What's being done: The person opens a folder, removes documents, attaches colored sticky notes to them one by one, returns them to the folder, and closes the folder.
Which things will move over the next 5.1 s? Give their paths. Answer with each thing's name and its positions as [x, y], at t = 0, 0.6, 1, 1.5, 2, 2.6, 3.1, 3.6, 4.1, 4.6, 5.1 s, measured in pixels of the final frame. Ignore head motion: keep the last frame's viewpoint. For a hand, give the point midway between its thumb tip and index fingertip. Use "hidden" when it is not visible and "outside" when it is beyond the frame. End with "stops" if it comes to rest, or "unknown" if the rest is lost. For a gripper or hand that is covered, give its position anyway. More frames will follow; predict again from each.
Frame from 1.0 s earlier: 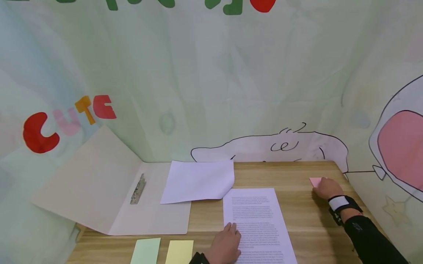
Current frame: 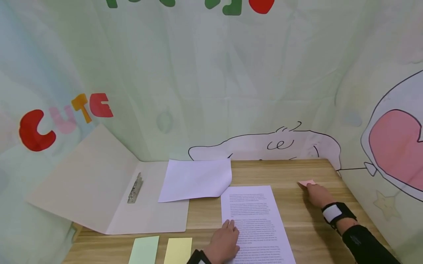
pink sticky note pad: [307, 183] [292, 187] [274, 191] [248, 197] [237, 199] [236, 202] [238, 205] [239, 207] [239, 212] [240, 214] [241, 217]
left hand: [229, 236] [230, 235] [239, 225] [244, 206] [232, 195] [227, 191] [228, 192] [230, 197] [234, 202] stops
right hand: [299, 190] [288, 190] [269, 192] [242, 196] [232, 200] [229, 208] [233, 203] [235, 200] [234, 203] [235, 203] [238, 202]

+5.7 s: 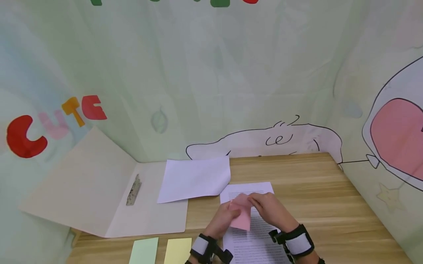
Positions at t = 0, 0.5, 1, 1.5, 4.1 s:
pink sticky note pad: [241, 216] [238, 217] [225, 215] [181, 224] [106, 251]
single pink sticky note: [242, 199] [243, 199] [249, 192] [256, 197] [250, 206]
left hand: [234, 205] [232, 206] [217, 207] [175, 216] unknown
right hand: [239, 200] [240, 197] [244, 194] [250, 198] [244, 205]

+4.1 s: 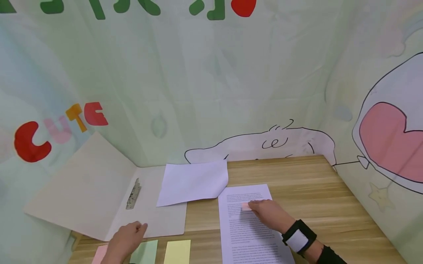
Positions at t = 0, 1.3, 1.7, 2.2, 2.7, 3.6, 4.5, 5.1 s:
single pink sticky note: [247, 207] [235, 197] [236, 198] [236, 197] [236, 195] [235, 201] [239, 201] [239, 201]
right hand: [241, 206] [229, 202] [229, 208] [223, 202] [221, 201] [235, 197] [250, 209] [263, 245]

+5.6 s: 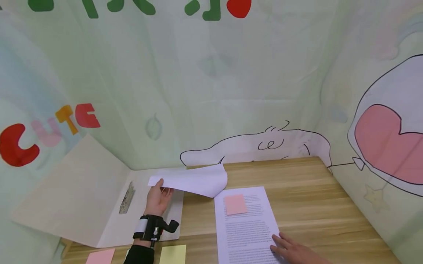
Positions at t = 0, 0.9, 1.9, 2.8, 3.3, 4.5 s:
left hand: [156, 177] [191, 204] [222, 240] [226, 260] [223, 245] [222, 225]
right hand: [263, 256] [263, 255] [275, 249] [264, 247] stops

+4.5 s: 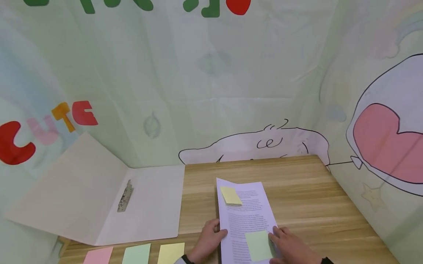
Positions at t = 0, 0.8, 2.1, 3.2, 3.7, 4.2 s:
stapled printed document: [247, 222] [246, 216] [255, 217] [256, 214] [255, 213] [255, 210]
beige folder with metal clip: [116, 198] [116, 198] [116, 198] [115, 198] [125, 197] [135, 196]
left hand: [221, 223] [215, 221] [169, 209] [74, 226] unknown
right hand: [260, 247] [261, 225] [269, 219] [271, 216] [270, 215] [271, 213]

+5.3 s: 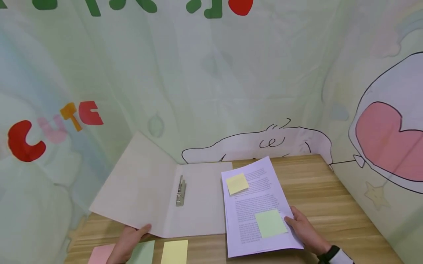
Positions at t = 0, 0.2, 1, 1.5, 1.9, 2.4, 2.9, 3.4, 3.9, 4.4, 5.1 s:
stapled printed document: [258, 207] [260, 205] [260, 202] [250, 191] [250, 191] [248, 191] [247, 195] stops
beige folder with metal clip: [171, 194] [180, 193] [203, 194] [208, 194] stops
left hand: [143, 220] [152, 221] [180, 226] [187, 227] [188, 227] [188, 228] [188, 227] [188, 226] [188, 227] [189, 227] [212, 221]
right hand: [275, 210] [276, 209] [276, 206] [267, 195] [266, 193] [264, 194] [262, 196] [259, 198] [259, 199] [260, 200] [257, 206]

